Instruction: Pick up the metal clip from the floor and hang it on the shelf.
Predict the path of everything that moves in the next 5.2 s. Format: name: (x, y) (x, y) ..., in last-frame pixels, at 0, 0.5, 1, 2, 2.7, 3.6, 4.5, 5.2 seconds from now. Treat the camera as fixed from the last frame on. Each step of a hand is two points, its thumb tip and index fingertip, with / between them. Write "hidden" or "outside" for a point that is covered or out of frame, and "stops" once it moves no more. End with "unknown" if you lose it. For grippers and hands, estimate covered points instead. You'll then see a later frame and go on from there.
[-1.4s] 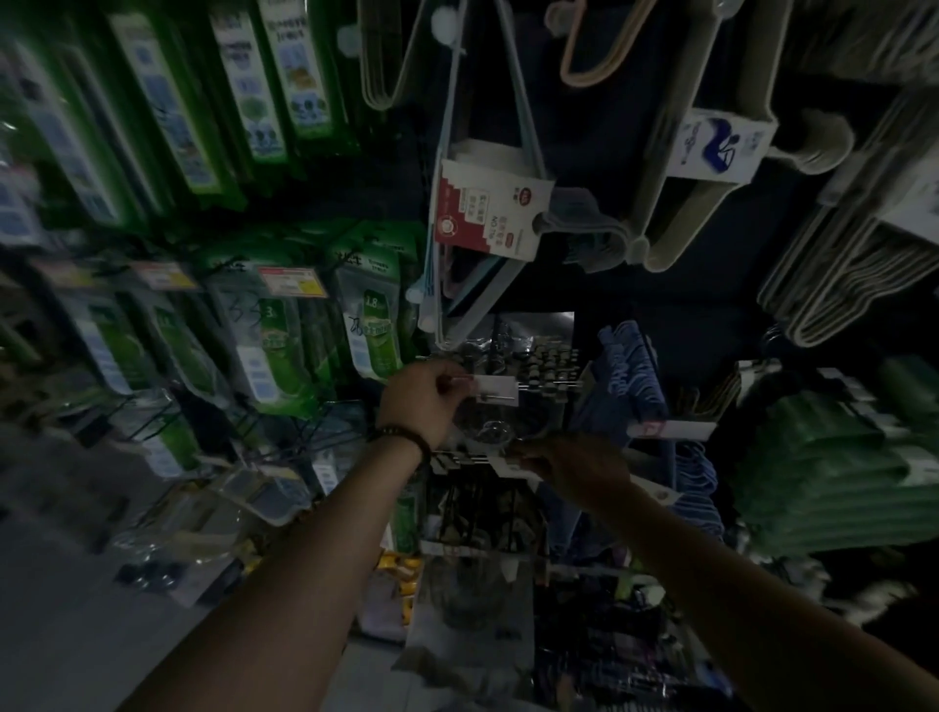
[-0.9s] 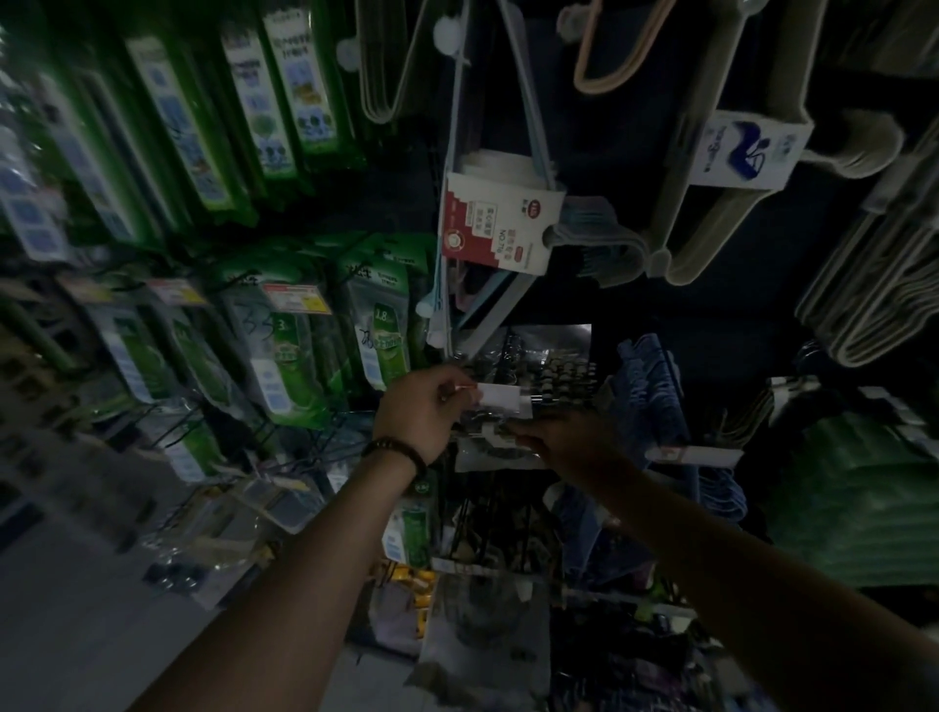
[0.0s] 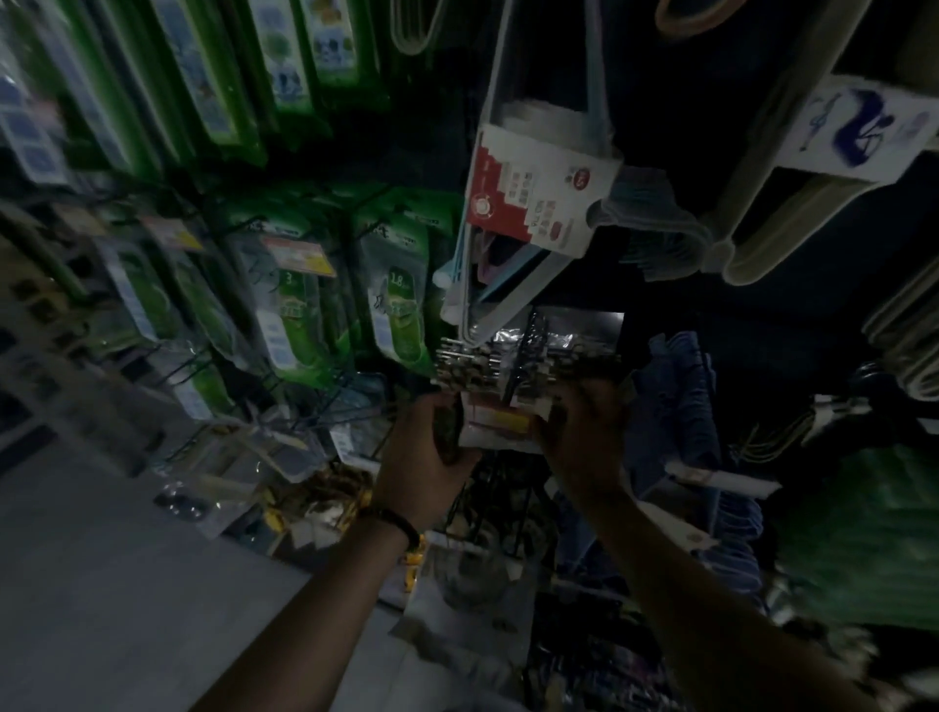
metal clip pack with white card: hidden outside outside outside (246, 693) (479, 525) (505, 434) (500, 409)
left hand: (482, 447)/(457, 400) outside outside outside (225, 709)/outside (450, 451)/(446, 446) (492, 388)/(485, 386) (476, 415)/(462, 394)
right hand: (532, 413)/(553, 395) outside outside outside (239, 680)/(240, 655) (477, 517)/(490, 492) (526, 441)/(524, 432) (531, 405)/(530, 403)

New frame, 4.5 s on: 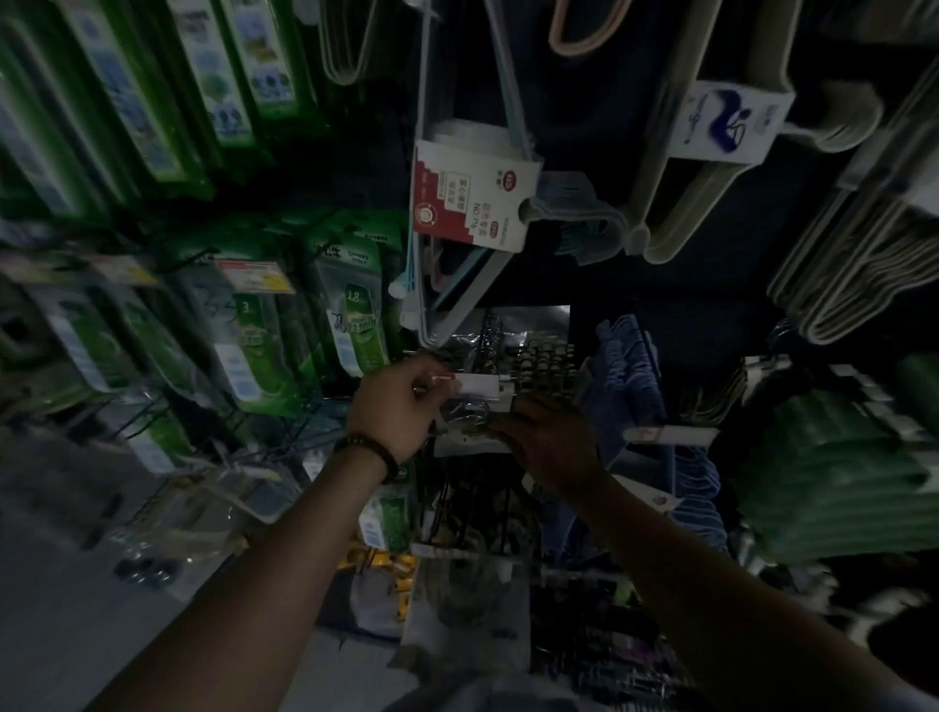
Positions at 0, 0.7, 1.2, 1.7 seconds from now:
metal clip pack with white card: (475, 429) (467, 405) stops
left hand: (456, 380)/(450, 380) (444, 409)/(429, 391) unknown
right hand: (495, 430)/(492, 421) (496, 396)/(495, 396) unknown

